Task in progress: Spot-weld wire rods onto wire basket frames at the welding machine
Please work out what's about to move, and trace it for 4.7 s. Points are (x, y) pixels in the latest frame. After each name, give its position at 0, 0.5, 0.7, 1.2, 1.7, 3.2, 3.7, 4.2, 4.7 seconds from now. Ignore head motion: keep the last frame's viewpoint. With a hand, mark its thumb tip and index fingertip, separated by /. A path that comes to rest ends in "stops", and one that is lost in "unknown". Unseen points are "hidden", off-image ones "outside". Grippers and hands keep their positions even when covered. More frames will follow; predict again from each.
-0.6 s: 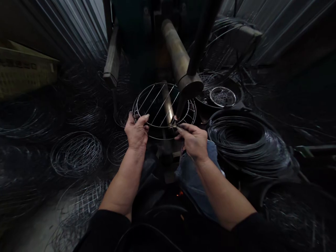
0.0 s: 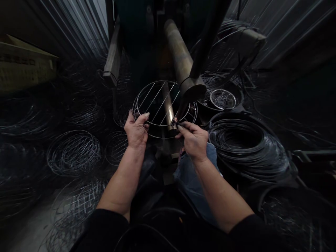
round wire basket frame: (165, 109) (165, 110) (165, 111) (165, 112) (161, 121) (162, 118) (162, 116) (163, 111) (164, 110)
left hand: (149, 113)/(140, 112) (148, 113)/(140, 112) (149, 113)/(140, 115) (144, 108)/(137, 105) (143, 127)/(135, 128) (147, 125)/(136, 124) (147, 123)/(136, 120) (147, 118)/(137, 118) (147, 116)/(137, 118)
right hand: (179, 126)/(178, 125) (178, 125)/(178, 124) (177, 125)/(176, 124) (211, 198)/(211, 189) (209, 186)/(209, 186) (181, 133)/(177, 130) (180, 134)/(178, 134) (179, 129)/(178, 128) (179, 126)/(178, 126)

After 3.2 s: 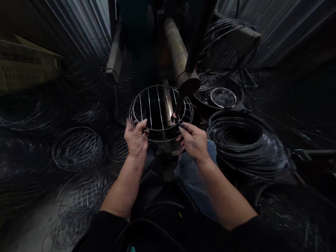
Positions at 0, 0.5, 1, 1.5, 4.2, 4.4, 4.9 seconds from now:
round wire basket frame: (161, 113) (161, 111) (162, 107) (163, 106) (160, 108) (161, 110) (164, 114)
left hand: (146, 120)/(137, 119) (147, 118)/(136, 115) (146, 113)/(137, 114) (147, 111)/(138, 113) (141, 116)/(140, 118) (144, 119)/(143, 119) (144, 123)/(139, 123)
right hand: (179, 128)/(175, 125) (178, 129)/(176, 128) (177, 123)/(176, 123) (178, 121)/(176, 121) (281, 227)/(290, 235) (284, 212)/(294, 220) (213, 167)/(216, 166)

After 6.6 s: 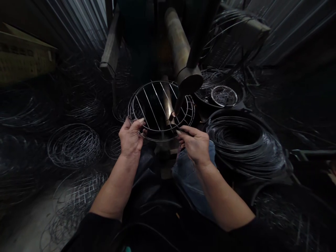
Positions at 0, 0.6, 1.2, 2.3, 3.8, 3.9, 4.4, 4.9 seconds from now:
round wire basket frame: (161, 111) (162, 107) (163, 104) (166, 106) (161, 112) (163, 111) (165, 108) (164, 105)
left hand: (143, 119)/(138, 118) (144, 114)/(137, 113) (144, 109)/(137, 111) (142, 105)/(138, 107) (145, 118)/(134, 115) (146, 118)/(135, 115) (148, 113)/(138, 110) (147, 110)/(137, 109)
right hand: (177, 130)/(177, 127) (177, 128)/(178, 128) (177, 124)/(177, 124) (192, 127)/(188, 125) (176, 130)/(174, 128) (177, 129)/(175, 127) (177, 126)/(177, 126) (177, 122)/(175, 121)

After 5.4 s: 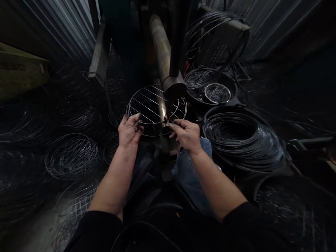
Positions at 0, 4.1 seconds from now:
round wire basket frame: (156, 110) (163, 118)
left hand: (140, 114)/(131, 116) (142, 126)/(134, 125)
right hand: (170, 124)/(168, 124) (237, 169)/(235, 164)

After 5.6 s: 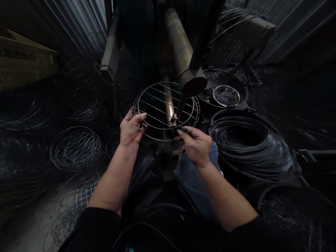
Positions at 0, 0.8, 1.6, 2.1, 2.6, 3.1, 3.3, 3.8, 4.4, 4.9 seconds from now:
round wire basket frame: (166, 111) (166, 108) (166, 109) (165, 110) (163, 110) (160, 118) (161, 115) (160, 114) (160, 112) (163, 110)
left hand: (146, 114)/(137, 108) (145, 110)/(136, 106) (145, 109)/(137, 108) (134, 97)/(135, 102) (140, 103)/(134, 99) (140, 118)/(131, 117) (141, 118)/(133, 116) (141, 117)/(132, 114) (141, 113)/(133, 111) (144, 111)/(133, 107)
right hand: (179, 130)/(178, 129) (177, 122)/(176, 122) (179, 127)/(176, 126) (184, 133)/(182, 130) (188, 161)/(188, 156) (177, 139)/(173, 138) (180, 147)/(178, 143) (175, 132)/(173, 131) (175, 130)/(174, 129) (177, 128)/(177, 128)

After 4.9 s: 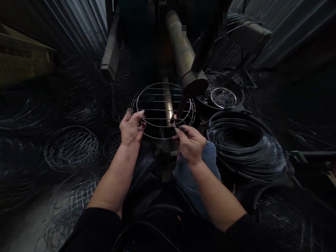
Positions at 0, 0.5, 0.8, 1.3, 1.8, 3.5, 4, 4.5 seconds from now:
round wire basket frame: (163, 110) (164, 109) (165, 109) (166, 109) (164, 114) hidden (166, 120) hidden
right hand: (177, 129)/(177, 128) (177, 125)/(176, 125) (176, 126)/(175, 125) (175, 127)/(174, 126) (169, 138)/(165, 137) (263, 218)/(266, 223) (258, 229)/(260, 233) (282, 243)/(294, 246)

